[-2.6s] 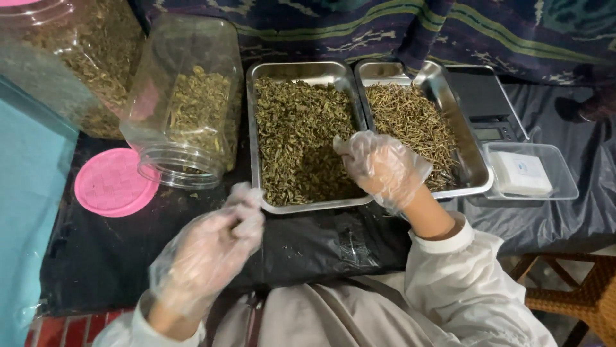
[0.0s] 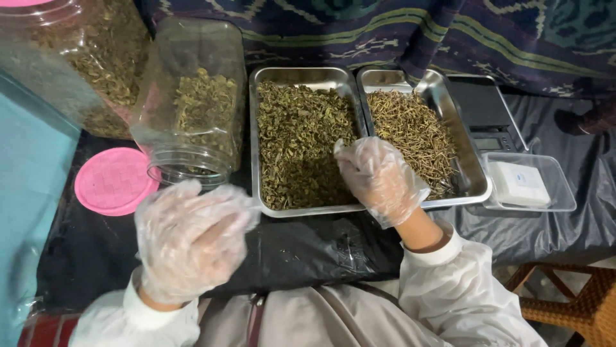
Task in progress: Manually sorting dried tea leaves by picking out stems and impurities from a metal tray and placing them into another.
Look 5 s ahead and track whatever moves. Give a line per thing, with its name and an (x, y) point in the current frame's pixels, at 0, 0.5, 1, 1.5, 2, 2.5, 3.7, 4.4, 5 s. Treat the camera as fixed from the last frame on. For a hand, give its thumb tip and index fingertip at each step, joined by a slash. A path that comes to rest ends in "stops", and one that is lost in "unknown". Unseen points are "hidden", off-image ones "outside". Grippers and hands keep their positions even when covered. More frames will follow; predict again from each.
left hand: (239, 227)/(254, 210) (240, 42)/(276, 24) (176, 28)/(169, 4) (158, 25)/outside (190, 31)/(196, 1) (184, 26)/outside (187, 22)/outside (181, 20)/outside (188, 13)/outside
right hand: (346, 149)/(346, 160) (437, 85)/(422, 122) (339, 126)/(327, 132) (331, 114)/(323, 103) (345, 116)/(318, 105) (339, 118)/(339, 120) (350, 122)/(339, 115) (414, 100)/(418, 101) (356, 137)/(341, 120)

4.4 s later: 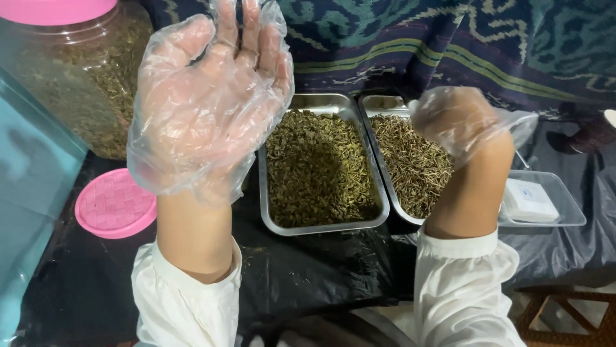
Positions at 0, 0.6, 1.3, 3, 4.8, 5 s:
left hand: (209, 29)/(224, 7) (217, 21)/(232, 3) (301, 158)/(302, 144) (315, 172)/(327, 128) (321, 130)/(330, 130) (326, 135)/(326, 114)
right hand: (418, 118)/(420, 120) (364, 154)/(348, 140) (346, 149)/(356, 151) (339, 185)/(341, 164) (362, 191)/(363, 179) (347, 180)/(363, 183)

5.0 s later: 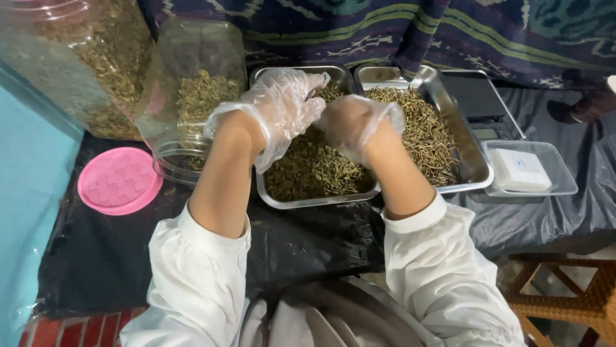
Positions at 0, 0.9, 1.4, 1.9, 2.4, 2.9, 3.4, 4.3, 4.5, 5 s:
left hand: (320, 105)/(320, 84) (288, 109)/(293, 91) (284, 107)/(288, 87) (279, 107)/(289, 91) (280, 107)/(289, 91) (280, 106)/(289, 93) (280, 107)/(289, 93) (279, 108)/(286, 92) stops
right hand: (342, 151)/(359, 153) (317, 125)/(327, 128) (310, 140)/(303, 137) (338, 127)/(327, 117) (347, 137)/(336, 124) (346, 137)/(335, 126) (381, 132)/(370, 124) (334, 127)/(328, 123) (342, 129)/(340, 126) (364, 141)/(362, 110)

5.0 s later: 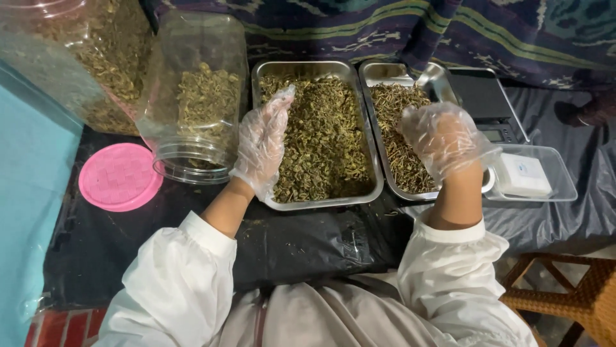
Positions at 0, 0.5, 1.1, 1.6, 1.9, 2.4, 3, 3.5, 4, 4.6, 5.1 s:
right hand: (365, 147)/(365, 115) (316, 194)/(302, 134) (340, 155)/(318, 118) (323, 108)/(331, 74) (327, 109)/(321, 90) (315, 125)/(311, 129) (339, 104)/(342, 100) (345, 101)/(346, 94) (324, 106)/(327, 90) (356, 116)/(362, 94) (340, 163)/(342, 139)

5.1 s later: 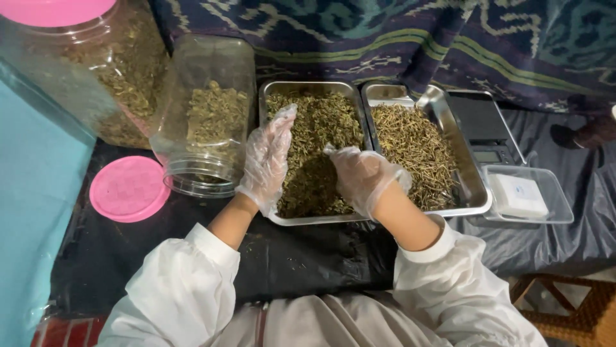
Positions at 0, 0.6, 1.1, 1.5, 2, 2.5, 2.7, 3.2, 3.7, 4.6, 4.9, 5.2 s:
left hand: (286, 128)/(293, 110) (289, 127)/(293, 106) (291, 129)/(297, 109) (291, 128)/(297, 109) (289, 128)/(289, 106) (286, 127)/(284, 102) (286, 128)/(286, 106) (283, 126)/(285, 102) (284, 126)/(283, 102) (283, 125)/(291, 105) stops
right hand: (344, 180)/(347, 157) (337, 139)/(326, 124) (347, 117)/(341, 115) (336, 138)/(345, 120) (329, 147)/(309, 137) (303, 115)/(315, 101) (291, 119)/(307, 105) (311, 134)/(322, 119) (346, 176)/(361, 168) (357, 109)/(360, 121) (437, 106)/(373, 104) (370, 119)/(341, 108)

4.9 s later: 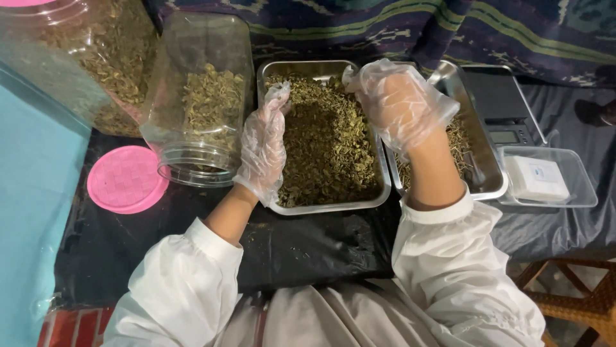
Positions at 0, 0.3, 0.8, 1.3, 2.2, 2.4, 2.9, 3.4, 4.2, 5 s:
pile of dried green tea leaves: (322, 142) (322, 142) (322, 142) (322, 142) (322, 143) (315, 147) (306, 149) stops
right hand: (447, 85)/(375, 85) (373, 102)/(342, 90) (350, 105)/(351, 106) (369, 88)/(366, 88) (318, 105)/(323, 96) (300, 105)/(316, 110) (342, 121)/(344, 126) (315, 129)/(311, 132) (327, 135)/(327, 133) (452, 115)/(450, 110)

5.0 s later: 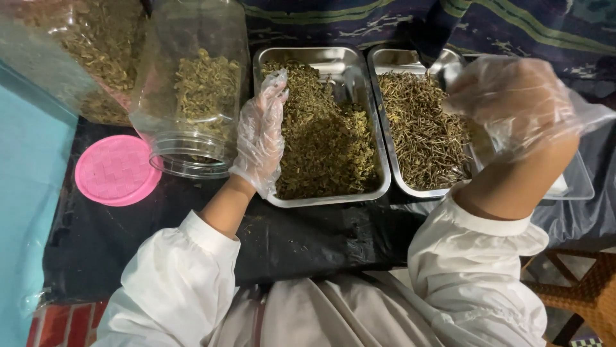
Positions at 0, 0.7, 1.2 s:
right hand: (458, 105)/(456, 100) (318, 185)/(302, 189) (379, 144)/(365, 136)

